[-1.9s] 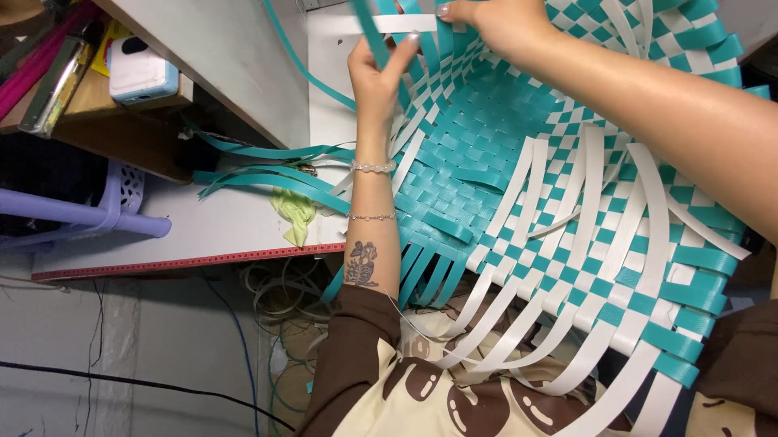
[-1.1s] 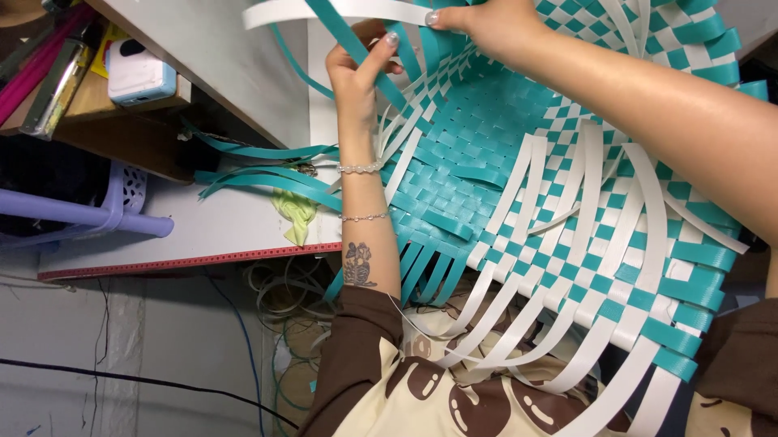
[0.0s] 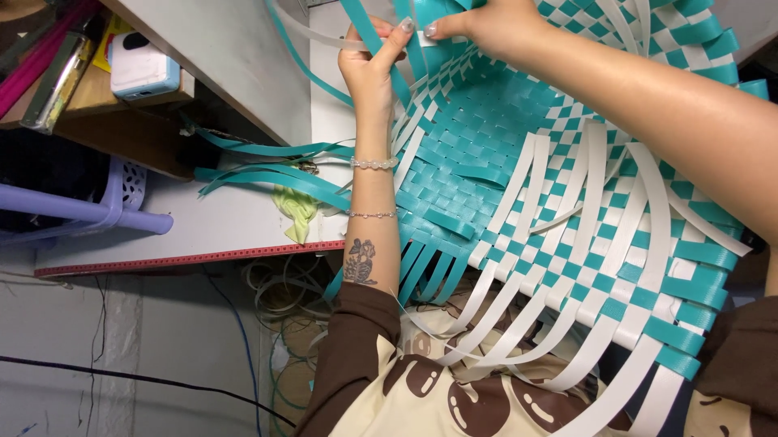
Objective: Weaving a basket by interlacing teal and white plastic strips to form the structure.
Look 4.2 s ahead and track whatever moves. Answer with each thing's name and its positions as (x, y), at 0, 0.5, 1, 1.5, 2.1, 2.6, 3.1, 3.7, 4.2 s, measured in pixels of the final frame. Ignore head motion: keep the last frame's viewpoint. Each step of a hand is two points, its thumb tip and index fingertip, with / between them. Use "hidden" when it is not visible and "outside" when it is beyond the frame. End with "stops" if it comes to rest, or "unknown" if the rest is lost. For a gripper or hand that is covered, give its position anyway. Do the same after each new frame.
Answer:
left hand: (405, 26)/(392, 38) (373, 61)/(407, 49) (375, 67)/(379, 59) (412, 68)/(407, 49) (378, 90)/(380, 82) (388, 107)/(395, 90) (392, 127)/(396, 115) (372, 157)/(383, 140) (440, 117)/(355, 35)
right hand: (428, 31)/outside (436, 32)/(460, 3) (435, 33)/outside (432, 38)/(454, 4) (436, 43)/outside (450, 138)/(491, 153) (402, 97)/(398, 96) (411, 96)/(412, 96) (407, 99)/(417, 94)

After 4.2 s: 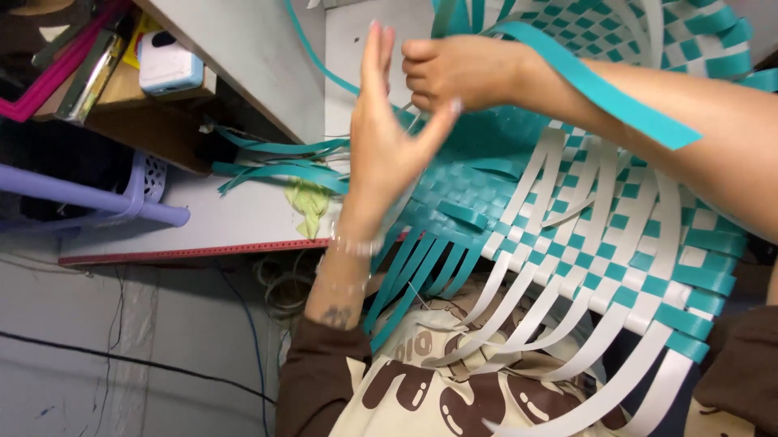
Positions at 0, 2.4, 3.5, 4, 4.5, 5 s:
teal and white woven basket: (564, 172) (572, 170) (574, 168) stops
left hand: (454, 104)/(373, 23) (470, 26)/(435, 62) (457, 23)/(454, 26) (467, 31)/(458, 23) (465, 30)/(460, 32) (478, 49)/(477, 40)
right hand: (420, 92)/(429, 86) (507, 25)/(499, 20) (487, 27)/(481, 16) (486, 20)/(500, 15) (483, 6)/outside outside

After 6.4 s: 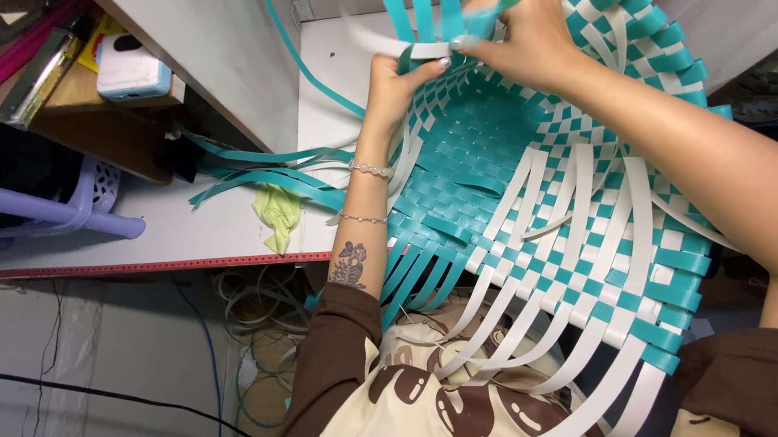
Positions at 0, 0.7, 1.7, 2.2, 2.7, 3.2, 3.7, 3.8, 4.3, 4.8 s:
left hand: (444, 62)/(442, 55) (450, 79)/(446, 54) (419, 48)/(422, 49) (416, 69)/(421, 46) (406, 42)/(395, 48) (418, 47)/(432, 15) (405, 56)/(409, 18) (395, 68)/(400, 25) (405, 82)/(396, 78) (388, 121)/(386, 121)
right hand: (455, 40)/(468, 28) (459, 27)/(478, 22) (451, 39)/(451, 13) (451, 28)/outside (446, 35)/outside (443, 44)/(458, 9) (479, 13)/(477, 1) (490, 15)/(488, 9) (479, 47)/(511, 76) (404, 107)/(386, 101)

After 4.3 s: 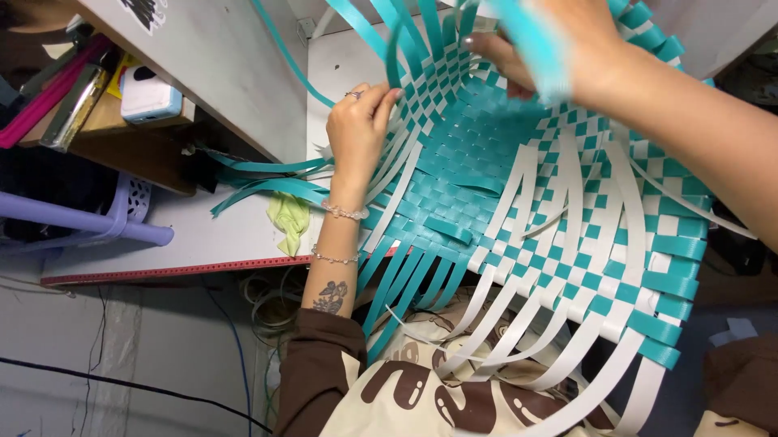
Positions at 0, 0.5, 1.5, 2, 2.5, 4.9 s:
left hand: (400, 91)/(392, 88) (389, 128)/(387, 128) (440, 107)/(406, 38) (451, 56)/(435, 65) (451, 58)/(437, 73) (461, 56)/(420, 95)
right hand: (466, 53)/(502, 79) (399, 115)/(381, 111) (437, 72)/(454, 67) (490, 61)/(446, 43) (522, 78)/(516, 40) (503, 19)/(496, 9)

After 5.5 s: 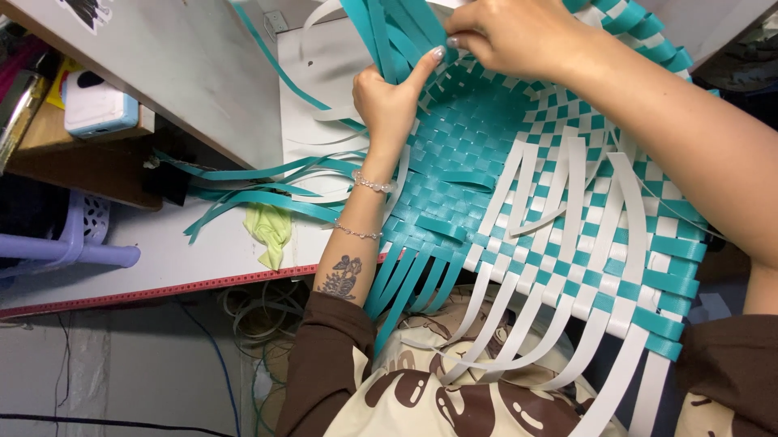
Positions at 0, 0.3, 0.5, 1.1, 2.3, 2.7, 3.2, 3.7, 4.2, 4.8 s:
left hand: (438, 53)/(387, 97) (440, 53)/(394, 98) (438, 54)/(399, 99) (443, 56)/(419, 92) (438, 58)/(403, 84) (431, 55)/(413, 79) (437, 63)/(404, 90) (416, 50)/(407, 58) (429, 60)/(422, 68) (431, 73)/(422, 74)

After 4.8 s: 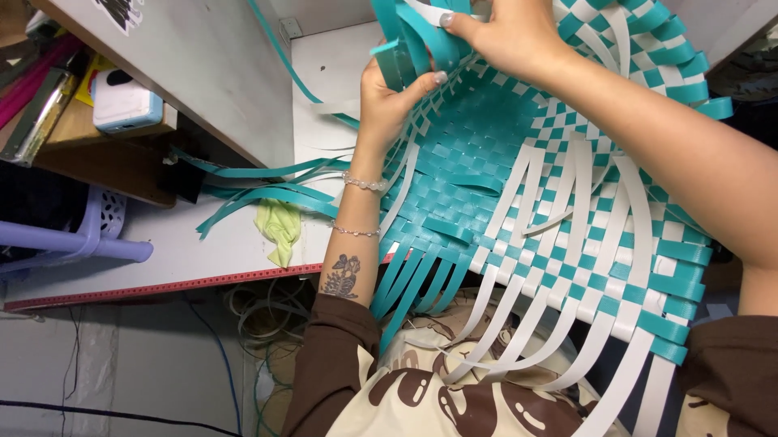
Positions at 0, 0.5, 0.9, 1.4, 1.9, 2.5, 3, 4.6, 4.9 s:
left hand: (441, 73)/(432, 74) (422, 54)/(414, 38) (430, 59)/(427, 58) (414, 57)/(411, 44) (408, 51)/(406, 51) (397, 78)/(401, 47) (365, 38)/(386, 68) (393, 68)/(391, 71) (348, 50)/(374, 66)
right hand: (446, 17)/outside (441, 37)/(436, 24) (429, 56)/(451, 41) (436, 34)/(446, 6) unknown

